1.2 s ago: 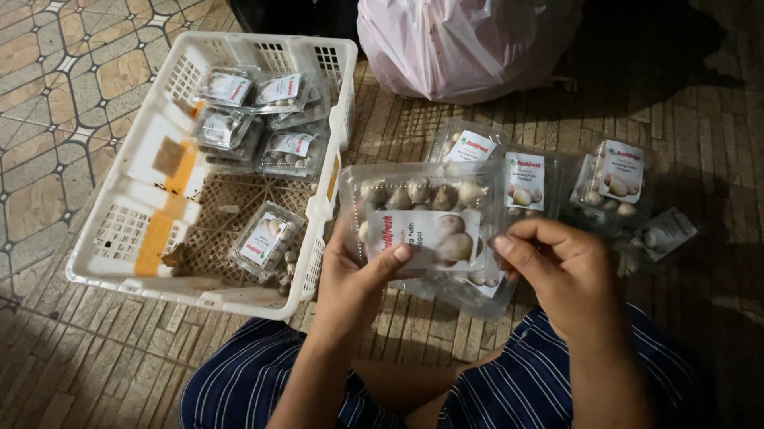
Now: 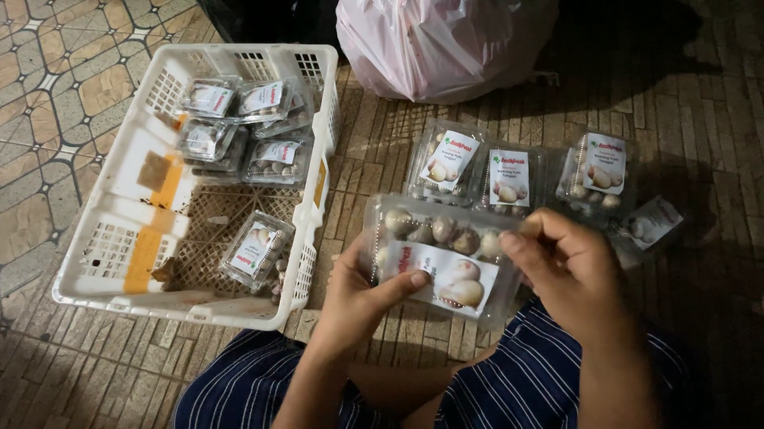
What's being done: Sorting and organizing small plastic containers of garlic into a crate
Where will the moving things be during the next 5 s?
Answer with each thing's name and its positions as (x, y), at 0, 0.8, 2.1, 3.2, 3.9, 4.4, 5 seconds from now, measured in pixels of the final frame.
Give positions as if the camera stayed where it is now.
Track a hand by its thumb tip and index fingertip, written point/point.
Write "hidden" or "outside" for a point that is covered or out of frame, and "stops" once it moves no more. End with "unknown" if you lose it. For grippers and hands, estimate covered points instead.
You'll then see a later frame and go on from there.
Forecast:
clear plastic garlic container with white label: (442, 259) (431, 245) (396, 245) (421, 273) (431, 262) (483, 211) (493, 202)
left hand: (421, 281)/(408, 239) (412, 265)/(402, 224) (377, 251)/(369, 229) (414, 271)/(407, 229) (367, 232)/(377, 209) (417, 251)/(427, 234) (423, 258)/(425, 253)
right hand: (507, 243)/(518, 266) (508, 229)/(495, 250) (470, 259)/(472, 272) (463, 256)/(455, 244) (440, 257)/(453, 222) (515, 195)/(526, 196) (525, 191)/(542, 187)

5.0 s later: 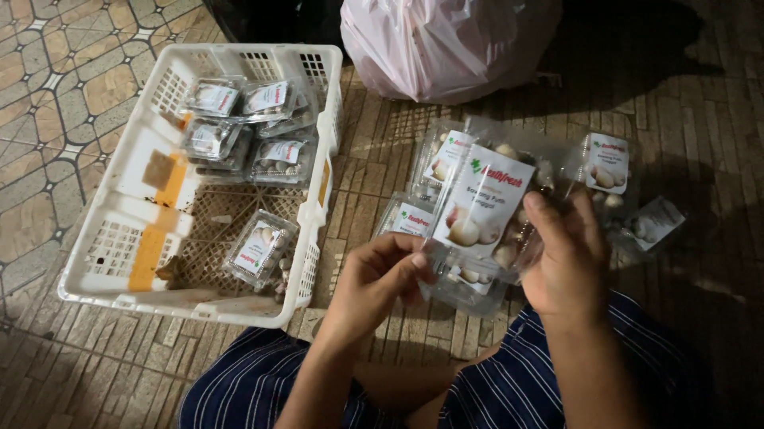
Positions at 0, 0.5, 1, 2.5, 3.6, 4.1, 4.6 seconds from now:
clear plastic garlic container with white label: (495, 203) (490, 204) (664, 142) hidden hidden hidden hidden
clear plastic garlic container with white label: (281, 158) (281, 158) (281, 158) (281, 158) (256, 144) (412, 206) (418, 246)
left hand: (425, 258)/(427, 253) (422, 255)/(424, 256) (410, 259)/(415, 253) (256, 164)/(257, 172) (230, 170)/(237, 172) (386, 251)/(372, 237) (389, 253)/(380, 230)
right hand: (527, 191)/(544, 187) (517, 201)/(542, 186) (716, 160)/(739, 150) (639, 165)/(644, 154) (497, 203)/(487, 192) (470, 235)/(477, 211) (465, 249)/(462, 203)

